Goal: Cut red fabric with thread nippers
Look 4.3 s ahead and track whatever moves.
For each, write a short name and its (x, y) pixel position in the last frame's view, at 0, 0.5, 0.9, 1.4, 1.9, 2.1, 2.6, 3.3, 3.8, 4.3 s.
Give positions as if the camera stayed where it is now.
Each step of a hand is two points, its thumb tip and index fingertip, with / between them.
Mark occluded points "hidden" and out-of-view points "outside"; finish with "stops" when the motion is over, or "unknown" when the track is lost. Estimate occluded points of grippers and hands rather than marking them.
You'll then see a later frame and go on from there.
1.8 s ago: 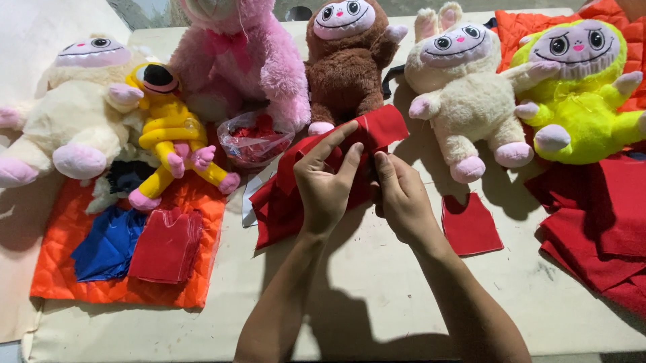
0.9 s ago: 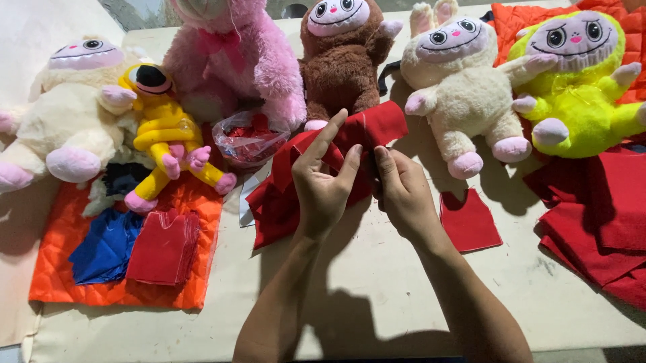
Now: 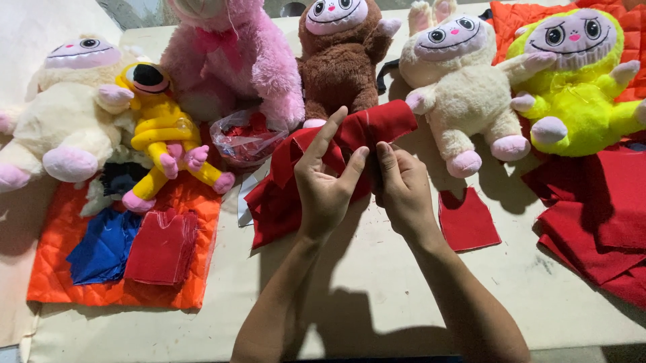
large chalk-marked red fabric: (325, 163) (328, 161) (332, 160) (336, 162) (339, 163) (338, 164) (338, 162) (335, 167) stops
black thread nippers: (376, 165) (378, 165) (381, 164) (386, 165) (390, 167) (390, 167) (391, 170) (402, 169) (394, 166) (392, 163)
left hand: (365, 150)/(341, 109) (370, 152)/(342, 108) (375, 157)/(343, 108) (380, 158)/(346, 108) (389, 166)/(354, 111) (388, 165)/(353, 112) (383, 167)/(346, 110) (388, 174)/(354, 115) (377, 170)/(338, 113) (373, 157)/(365, 132)
right hand: (385, 143)/(375, 175) (386, 141)/(378, 163) (392, 141)/(387, 139) (395, 139)/(394, 131) (398, 142)/(395, 141) (399, 140)/(397, 138) (400, 132)/(396, 163) (409, 153)/(413, 187) (397, 145)/(396, 179) (401, 134)/(389, 167)

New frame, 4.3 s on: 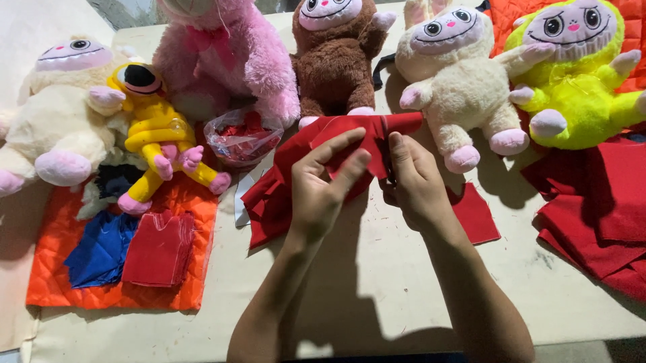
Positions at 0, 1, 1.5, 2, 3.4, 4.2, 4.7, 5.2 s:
large chalk-marked red fabric: (328, 166) (325, 161) (322, 170) (334, 166) (300, 160) (326, 161) (303, 184) (298, 190)
black thread nippers: (390, 159) (367, 172) (410, 135) (418, 133) (378, 144) hidden hidden hidden
left hand: (370, 154)/(361, 128) (346, 149)/(303, 110) (376, 164)/(362, 127) (345, 203)/(381, 206) (323, 146)/(302, 134) (351, 170)/(343, 168) (331, 246)/(351, 254) (309, 227)/(320, 211)
right hand: (398, 130)/(387, 163) (374, 142)/(367, 172) (388, 133)/(403, 155) (386, 149)/(406, 157) (365, 150)/(350, 150) (377, 173)/(380, 161) (374, 154)/(375, 144) (381, 141)/(380, 133)

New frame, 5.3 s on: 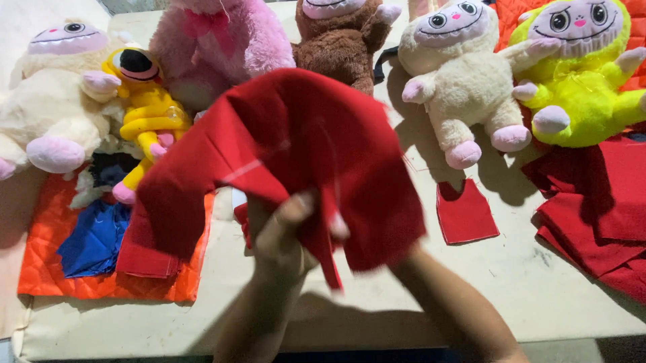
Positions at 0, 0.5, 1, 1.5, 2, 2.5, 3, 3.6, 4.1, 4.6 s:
large chalk-marked red fabric: (298, 161) (334, 137) (333, 145) (337, 144) (337, 144) (334, 144) (332, 146) (333, 147) (333, 151) (337, 152)
black thread nippers: hidden (453, 109) (407, 156) (403, 169) (404, 169) (395, 167) (390, 158) stops
left hand: (308, 199)/(313, 174) (357, 145)/(347, 148) (363, 148)/(361, 138) (363, 143)/(358, 127) (367, 147)/(346, 137) (368, 144)/(345, 127) (373, 151)/(354, 131) (374, 151)/(354, 134) (371, 162)/(355, 144) (378, 165)/(363, 144)
right hand: (388, 133)/(386, 124) (445, 106)/(420, 104) (408, 137)/(401, 168) (400, 151)/(403, 190) (408, 151)/(415, 190) (399, 141)/(403, 184) (395, 132)/(385, 178) (392, 136)/(386, 170) stops

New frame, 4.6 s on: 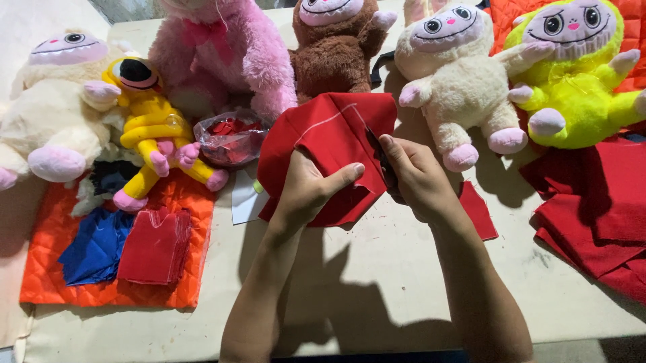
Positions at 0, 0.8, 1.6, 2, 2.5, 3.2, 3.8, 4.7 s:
large chalk-marked red fabric: (329, 151) (335, 155) (336, 157) (335, 158) (331, 162) (330, 163) (323, 163) (327, 173)
black thread nippers: (384, 159) (389, 155) (391, 151) (388, 153) (441, 146) (415, 137) (395, 178) (381, 173)
left hand: (369, 164)/(355, 144) (377, 176)/(365, 157) (378, 196)/(369, 181) (369, 186)/(366, 168) (339, 178)/(336, 148) (364, 150)/(367, 136) (351, 169)/(344, 140) (367, 195)/(356, 156)
right hand: (386, 133)/(384, 168) (391, 131)/(386, 168) (396, 128)/(391, 166) (394, 129)/(390, 167) (446, 155)/(426, 172) (381, 169)/(388, 150) (398, 190)/(389, 204) (379, 164)/(386, 198)

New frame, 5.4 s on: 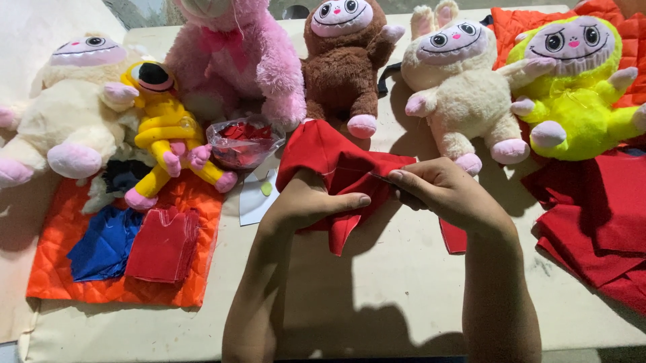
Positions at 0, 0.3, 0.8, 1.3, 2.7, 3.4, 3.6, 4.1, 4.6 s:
large chalk-marked red fabric: (338, 179) (339, 180) (339, 180) (342, 175) (306, 216) (304, 227) stops
black thread nippers: (388, 182) (390, 184) (388, 182) (408, 163) (433, 137) (387, 179) (382, 179) (399, 176) (400, 185)
left hand: (376, 203)/(359, 157) (375, 206)/(362, 163) (372, 203)/(362, 174) (362, 172)/(371, 158) (336, 297)/(304, 216) (347, 180)/(343, 168) (354, 184)/(351, 173) (347, 170)/(333, 141) (347, 179)/(352, 165)
right hand: (388, 173)/(405, 204) (389, 174)/(405, 205) (390, 179)/(399, 205) (420, 156)/(401, 175) (403, 153)/(403, 156) (375, 178)/(364, 194) (351, 193)/(362, 194) (367, 185)/(379, 182) (405, 174)/(393, 192)

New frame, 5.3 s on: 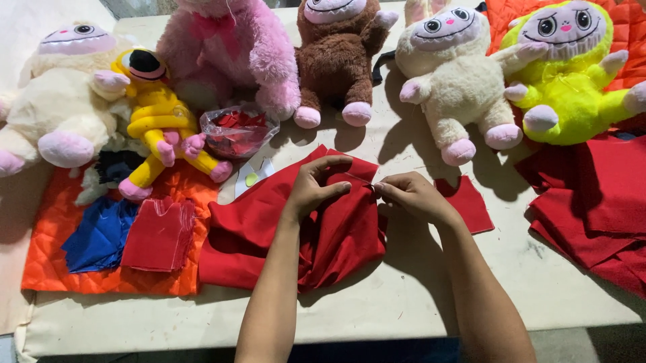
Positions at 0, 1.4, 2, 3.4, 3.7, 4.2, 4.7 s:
black thread nippers: (376, 189) (375, 187) (389, 181) (370, 187) stops
right hand: (376, 186)/(372, 200) (373, 187)/(371, 197) (394, 181)/(383, 182) (372, 185)/(365, 191) (372, 184)/(365, 191) (375, 186)/(369, 191) (373, 186)/(370, 195)

